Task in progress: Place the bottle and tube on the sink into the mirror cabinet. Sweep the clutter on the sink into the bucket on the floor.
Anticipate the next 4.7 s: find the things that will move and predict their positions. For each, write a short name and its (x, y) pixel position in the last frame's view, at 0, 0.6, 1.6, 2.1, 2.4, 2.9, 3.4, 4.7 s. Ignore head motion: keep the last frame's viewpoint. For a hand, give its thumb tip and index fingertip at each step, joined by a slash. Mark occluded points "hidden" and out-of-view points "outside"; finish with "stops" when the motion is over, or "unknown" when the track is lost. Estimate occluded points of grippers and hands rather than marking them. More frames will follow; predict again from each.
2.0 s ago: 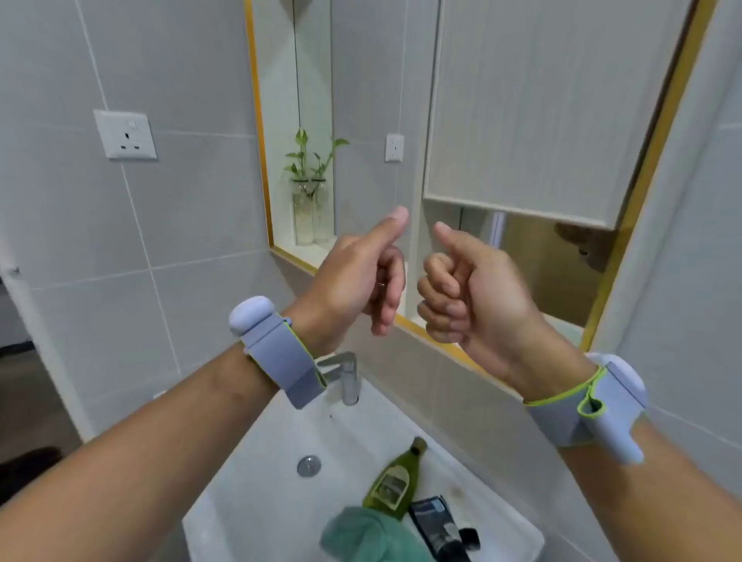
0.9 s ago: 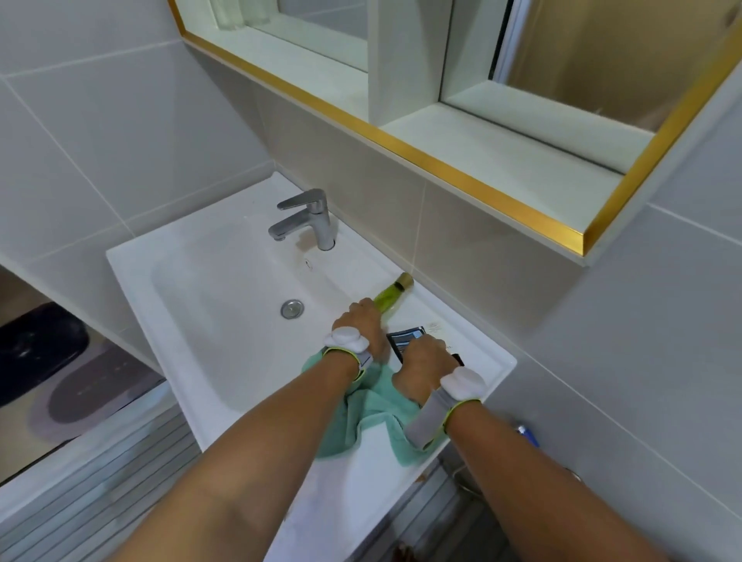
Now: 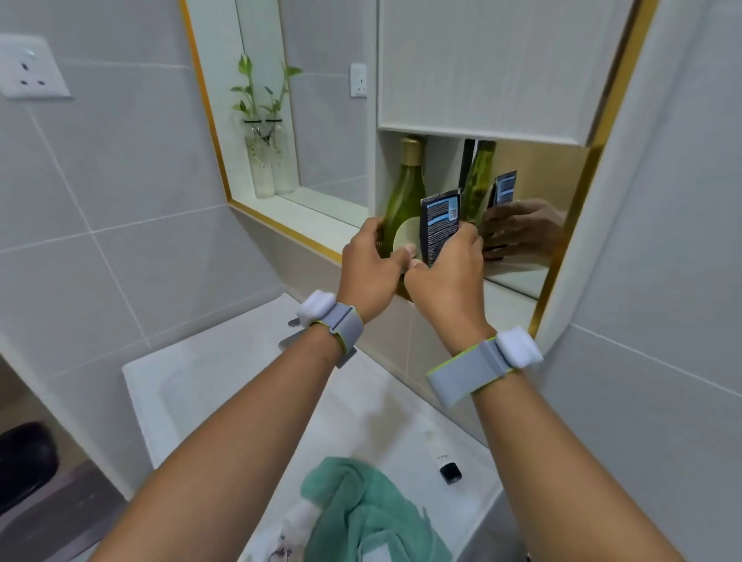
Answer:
white tube with black cap: (442, 455) (442, 455) (426, 449) (421, 267) (470, 243) (468, 247) hidden hidden
left hand: (413, 246)/(398, 228) (414, 257)/(393, 231) (395, 489)/(380, 461) (374, 357)/(381, 354) (361, 294)/(373, 284) (341, 298)/(352, 289) (143, 500)/(162, 488) outside
right hand: (414, 257)/(454, 226) (428, 273)/(459, 244) (428, 498)/(442, 474) (407, 293)/(433, 258) (448, 270)/(480, 241) (424, 261)/(491, 219) (155, 484)/(153, 475) outside

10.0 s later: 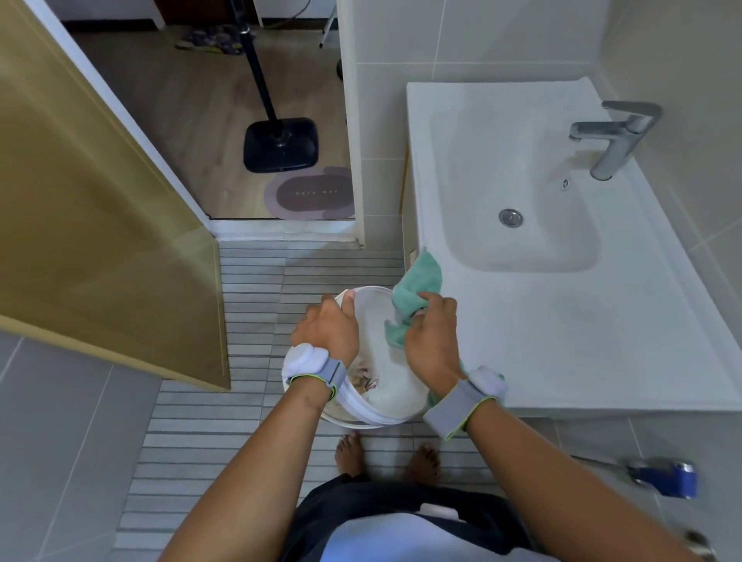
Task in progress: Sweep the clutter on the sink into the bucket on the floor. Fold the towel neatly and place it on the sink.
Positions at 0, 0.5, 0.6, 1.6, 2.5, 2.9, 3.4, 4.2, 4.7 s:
green towel: (417, 301) (465, 306) (428, 304) (487, 297) (487, 297) (487, 297) (487, 297) (487, 297) (488, 307)
white bucket: (371, 356) (372, 349) (372, 347) (315, 306) (347, 336) (342, 339) (340, 339) (360, 329) (360, 329)
crumpled white tissue: (410, 362) (369, 374) (369, 374) hidden hidden hidden hidden hidden hidden
left hand: (348, 290)/(333, 308) (345, 285)/(330, 301) (346, 284)/(330, 299) (256, 280)/(274, 299) (308, 315)/(315, 323) (302, 320)/(310, 328) (303, 318)/(305, 328) (372, 253)/(377, 248) (462, 296)/(474, 297)
right hand: (425, 318)/(422, 296) (471, 329)/(469, 301) (436, 331)/(428, 299) (353, 252)/(357, 277) (378, 316)/(377, 326) (373, 321)/(370, 328) (371, 317)/(370, 325) (428, 260)/(417, 252) (500, 316)/(496, 309)

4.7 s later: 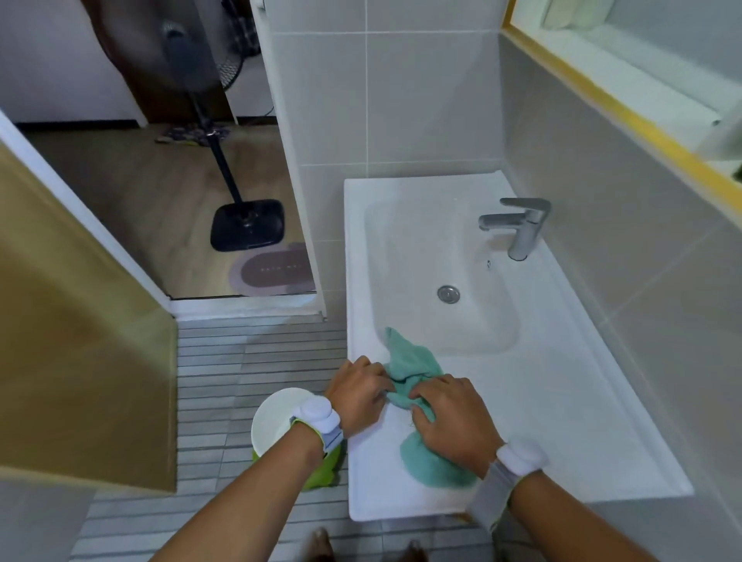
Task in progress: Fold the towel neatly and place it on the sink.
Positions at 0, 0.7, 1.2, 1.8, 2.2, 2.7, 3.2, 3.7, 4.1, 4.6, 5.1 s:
green towel: (417, 394) (445, 365) (454, 276) (455, 411) (456, 418) (458, 398) (457, 399) (453, 397) (462, 399) (454, 395) (419, 382)
left hand: (380, 390)/(395, 388) (396, 328)/(397, 324) (388, 239)/(400, 237) (369, 450)/(375, 450) (385, 429)/(384, 434) (408, 345)/(403, 339) (417, 338)/(423, 323) (427, 373)/(417, 340) (459, 411)/(452, 379) (458, 410)/(449, 382) (367, 370)/(371, 374)
right hand: (416, 411)/(414, 401) (494, 362)/(484, 352) (542, 281)/(535, 280) (480, 498)/(484, 474) (504, 478)/(515, 482) (521, 373)/(522, 376) (527, 370)/(532, 354) (495, 397)/(510, 377) (546, 405)/(568, 416) (531, 381)/(545, 390) (406, 351)/(416, 354)

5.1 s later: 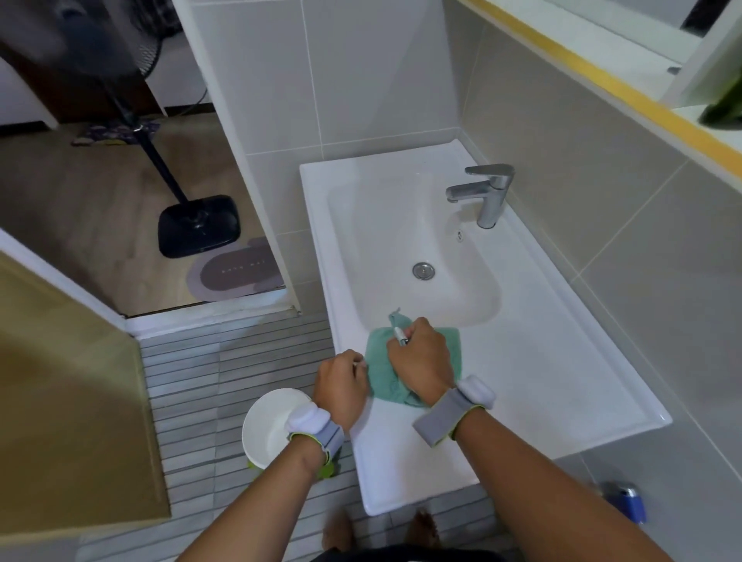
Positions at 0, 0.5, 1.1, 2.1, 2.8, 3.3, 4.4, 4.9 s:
green towel: (412, 364) (409, 361) (412, 364) (413, 384) (415, 367) (418, 366) (417, 372) (522, 354)
left hand: (360, 362)/(364, 366) (354, 361)/(361, 360) (384, 381)/(378, 354) (398, 427)/(391, 407) (393, 352)/(379, 355) (388, 356)/(387, 336) (390, 362)/(376, 357) (505, 323)/(496, 313)
right hand: (397, 337)/(408, 338) (387, 332)/(388, 342) (425, 374)/(439, 341) (445, 421)/(437, 412) (444, 353)/(444, 354) (446, 357)/(447, 330) (443, 371)/(452, 368) (555, 375)/(554, 379)

